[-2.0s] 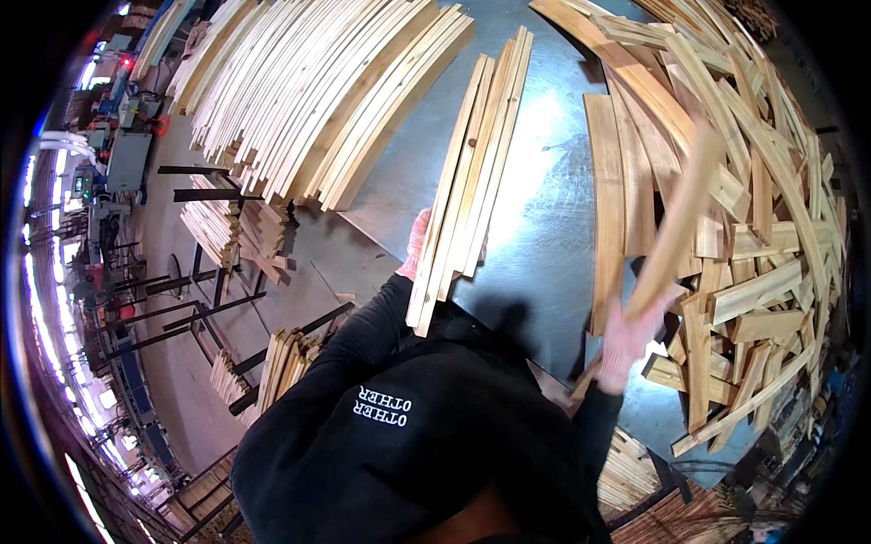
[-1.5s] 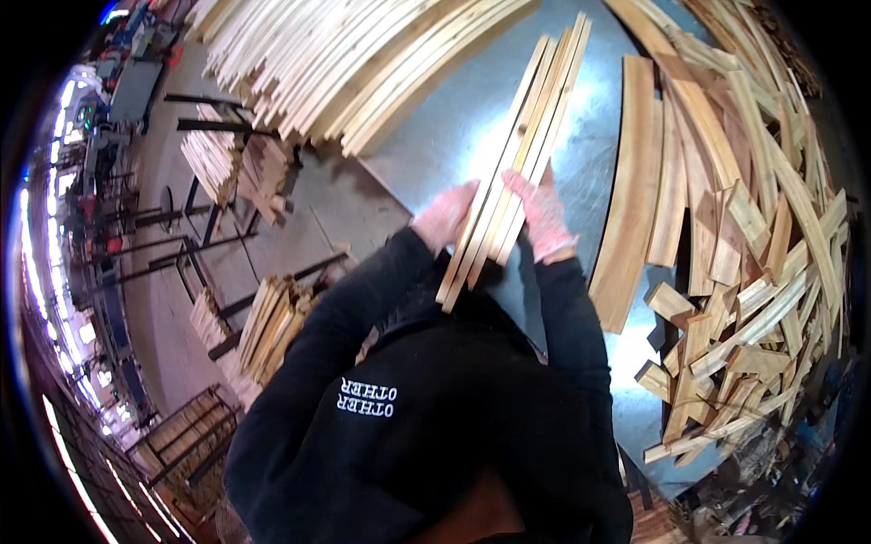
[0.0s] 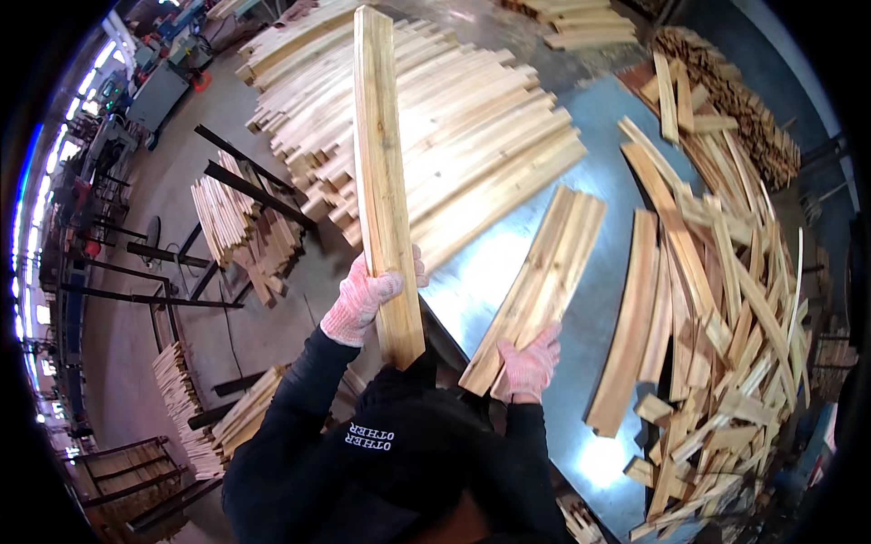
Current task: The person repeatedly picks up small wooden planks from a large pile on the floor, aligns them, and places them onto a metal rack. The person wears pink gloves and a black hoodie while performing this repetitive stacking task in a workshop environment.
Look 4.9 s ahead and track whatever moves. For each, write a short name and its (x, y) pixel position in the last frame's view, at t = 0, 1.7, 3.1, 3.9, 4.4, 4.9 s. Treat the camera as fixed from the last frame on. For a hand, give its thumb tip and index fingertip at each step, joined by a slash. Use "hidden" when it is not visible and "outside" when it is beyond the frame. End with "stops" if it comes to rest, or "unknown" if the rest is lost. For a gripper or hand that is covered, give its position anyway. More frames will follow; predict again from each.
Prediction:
bundle of pale wooden planks: (384, 184) (237, 218) (204, 220) stops
small bundle of knotty planks: (542, 288) hidden (544, 303) (446, 82) (357, 64) (275, 78)
left hand: (401, 277)/(411, 247) (224, 243)/(222, 239) (513, 352)/(505, 318) (401, 146)/(396, 114) (341, 77)/(341, 72) (276, 92)/(278, 86)
right hand: (507, 341)/(564, 327) (394, 239)/(422, 185) (480, 350)/(515, 353) (521, 318)/(535, 313) (515, 310)/(537, 312) (383, 145)/(400, 126)

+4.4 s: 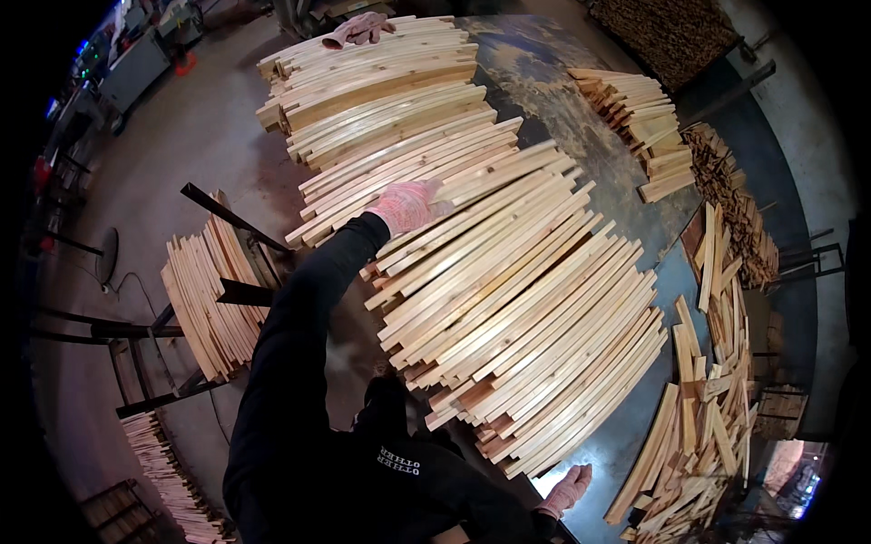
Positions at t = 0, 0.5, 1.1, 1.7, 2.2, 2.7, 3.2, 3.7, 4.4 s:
bundle of pale wooden planks: (188, 313) (188, 313) (191, 302) (183, 277) hidden hidden hidden hidden hidden
small bundle of knotty planks: (470, 188) (357, 190) hidden hidden hidden hidden hidden hidden hidden
wide reddish-brown plank: (646, 456) hidden hidden hidden (645, 454) (620, 464) (612, 454) (645, 457) (737, 260)
wide tan plank: (655, 447) (655, 447) (655, 447) (655, 447) (655, 447) (641, 456) (627, 482) (638, 467) (715, 240)
orange-brown plank: (691, 417) (691, 417) (691, 417) (691, 417) (691, 417) (691, 417) (691, 417) (695, 409) (674, 402)
left hand: (448, 206)/(435, 180) (363, 224)/(359, 203) (199, 321)/(200, 332) (187, 304)/(187, 301) (546, 503)/(563, 482) (581, 479)/(572, 482) (566, 473)/(559, 472) (593, 499)/(583, 483) (679, 251)/(673, 236)
right hand: (576, 470)/(588, 467) (517, 355)/(537, 334) (358, 280)/(351, 254) (513, 430)/(523, 410) (605, 496)/(625, 502) (608, 499)/(622, 500) (592, 515)/(583, 505) (666, 430)/(686, 421) (638, 454)/(661, 443)

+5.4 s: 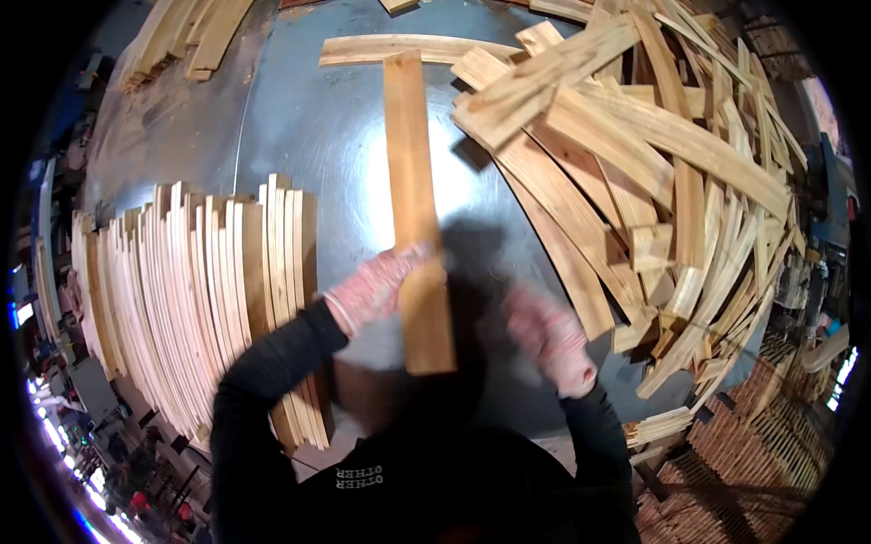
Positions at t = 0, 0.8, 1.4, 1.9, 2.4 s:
orange-brown plank: (415, 211) (438, 329) (439, 331) (444, 329) (472, 354)
brown grained plank: (561, 211) (473, 392) (477, 403) (476, 401) (499, 421)
light brown plank: (558, 245) (551, 236) (453, 326) (457, 328) (477, 343)
pale wooden plank: hidden hidden (698, 263) (666, 303) (532, 359)
left hand: (416, 233)/(423, 236) (472, 347)/(465, 328) (472, 348)/(464, 329) (476, 351)/(467, 334) (473, 362)/(483, 346)
right hand: (531, 317)/(544, 285) (524, 305)/(552, 270) (640, 302)/(692, 289) (615, 350)/(667, 313) (535, 444)/(553, 414)

